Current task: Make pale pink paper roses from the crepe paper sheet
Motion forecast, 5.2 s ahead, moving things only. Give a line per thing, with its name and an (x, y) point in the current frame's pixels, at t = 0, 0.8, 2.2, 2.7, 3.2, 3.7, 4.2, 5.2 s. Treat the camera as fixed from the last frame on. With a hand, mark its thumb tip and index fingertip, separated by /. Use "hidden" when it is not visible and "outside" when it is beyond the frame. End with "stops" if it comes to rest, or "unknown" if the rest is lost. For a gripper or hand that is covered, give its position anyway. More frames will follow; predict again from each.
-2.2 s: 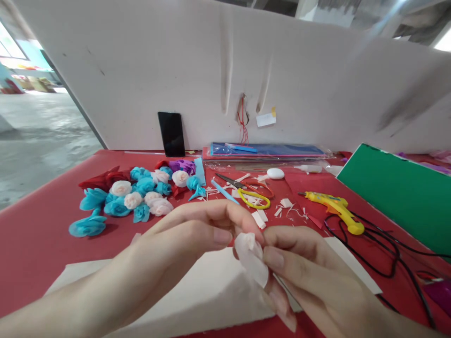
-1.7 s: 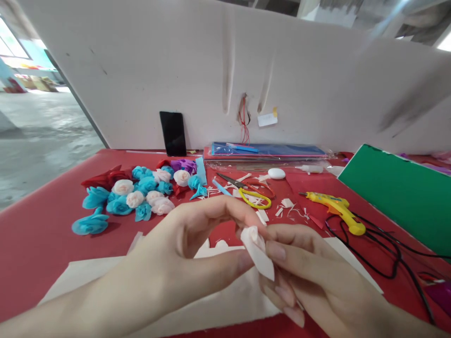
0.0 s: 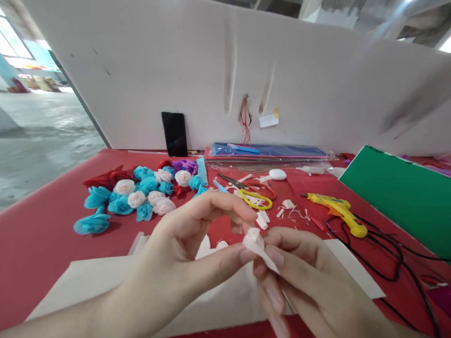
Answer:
pale pink paper rosebud on a wire stem: (256, 244) (247, 272) (244, 278) (245, 263) (249, 261) (251, 263) (249, 262) (255, 263)
left hand: (257, 241)/(254, 228) (246, 275)/(267, 245) (250, 274)/(265, 272) (244, 254)/(260, 231) (255, 254)/(261, 237) (261, 256)/(263, 232) (258, 255)/(267, 236) (259, 256)/(261, 254)
right hand: (257, 237)/(256, 278) (252, 271)/(254, 305) (255, 274)/(247, 296) (254, 277)/(240, 286) (246, 274)/(241, 275) (247, 277)/(242, 286) (238, 288)/(249, 277) (254, 272)/(264, 270)

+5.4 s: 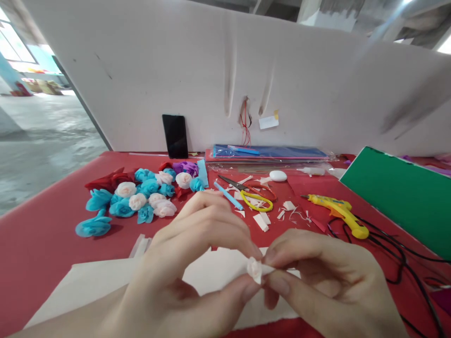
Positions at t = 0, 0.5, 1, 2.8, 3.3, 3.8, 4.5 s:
pale pink paper rosebud on a wire stem: (257, 269) (255, 268) (253, 263) hidden hidden (244, 288) (244, 296)

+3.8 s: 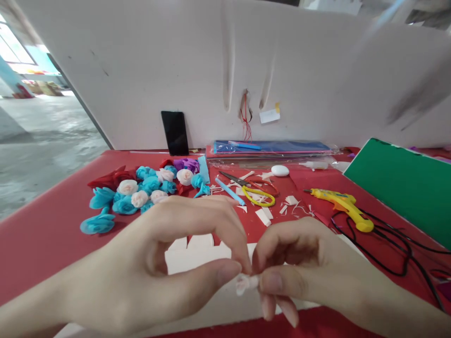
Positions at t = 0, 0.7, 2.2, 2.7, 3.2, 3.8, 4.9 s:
pale pink paper rosebud on a wire stem: (246, 283) (247, 291) (254, 298) (254, 303) (268, 327) (271, 322) (254, 255)
left hand: (236, 262)/(249, 286) (231, 272)/(238, 295) (231, 293)/(240, 304) (223, 292)/(239, 297) (238, 324)/(249, 334) (256, 311)/(251, 323) (257, 255)/(243, 273)
right hand: (255, 286)/(260, 294) (250, 289)/(255, 292) (256, 296)/(257, 292) (256, 304)/(256, 297) (268, 327)/(259, 312) (272, 321)/(271, 313) (249, 265)/(260, 266)

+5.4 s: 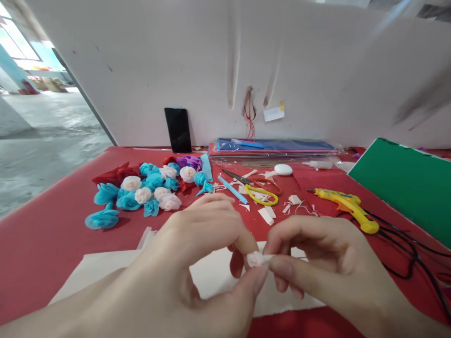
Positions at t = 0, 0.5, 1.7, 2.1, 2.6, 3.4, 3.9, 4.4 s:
pale pink paper rosebud on a wire stem: (258, 260) (257, 261) (260, 256) (258, 257) (261, 257) (259, 265) (266, 229) (257, 226)
left hand: (250, 261)/(254, 277) (250, 269)/(253, 280) (248, 246)/(249, 260) (237, 249)/(259, 253) (251, 247)/(259, 270) (238, 241)/(254, 261) (268, 238)/(279, 252) (261, 235)/(268, 251)
right hand: (254, 279)/(265, 271) (256, 292)/(268, 274) (248, 280)/(267, 273) (255, 268)/(266, 269) (253, 279)/(269, 272) (258, 280)/(272, 278) (265, 233)/(265, 238) (261, 239)/(263, 251)

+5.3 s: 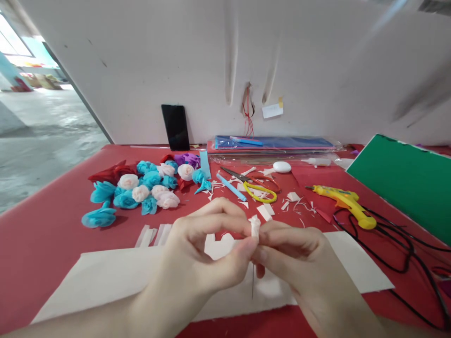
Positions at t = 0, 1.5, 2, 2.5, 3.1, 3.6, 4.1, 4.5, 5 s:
pale pink paper rosebud on a wire stem: (255, 228) (272, 242) (274, 249) (273, 255) (274, 262) (274, 260) (274, 256) (276, 259) (277, 260)
left hand: (257, 236)/(263, 254) (272, 253)/(292, 272) (268, 256)/(292, 271) (273, 265)/(281, 280) (270, 264)/(273, 278) (275, 266)/(288, 284) (279, 264)/(289, 299) (281, 260)/(291, 295) (280, 262)/(287, 297)
right hand: (237, 256)/(255, 271) (267, 237)/(278, 249) (260, 248)/(279, 252) (255, 258)/(276, 258) (252, 258)/(275, 263) (258, 268)/(285, 271) (259, 254)/(282, 265) (270, 252)/(283, 264) (276, 245)/(286, 252)

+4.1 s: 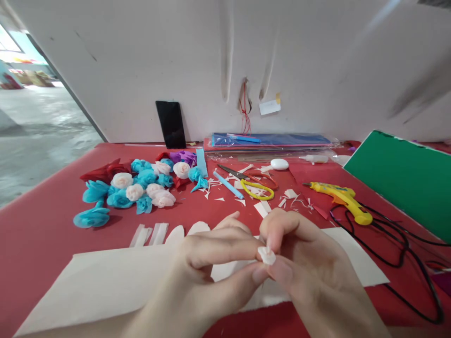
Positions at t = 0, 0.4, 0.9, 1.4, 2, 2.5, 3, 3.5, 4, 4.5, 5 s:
pale pink paper rosebud on a wire stem: (267, 255) (269, 259) (270, 260) (265, 255) (268, 262) (267, 261) (268, 261) (264, 254) (265, 265) (266, 270) (268, 274)
left hand: (273, 263)/(282, 299) (274, 258)/(284, 296) (273, 261)/(280, 297) (275, 255)/(270, 285) (252, 246)/(264, 264) (250, 247)/(263, 267) (253, 244)/(263, 270) (259, 241)/(257, 273) (273, 270)/(260, 286) (274, 266)/(263, 286) (264, 257)/(269, 280)
right hand: (251, 253)/(275, 265) (261, 252)/(276, 263) (268, 244)/(278, 251) (260, 260)/(276, 263) (260, 260)/(277, 274) (258, 251)/(287, 275) (261, 260)/(286, 281) (251, 254)/(272, 256) (255, 266)/(275, 256) (259, 264)/(278, 256) (256, 264)/(272, 258)

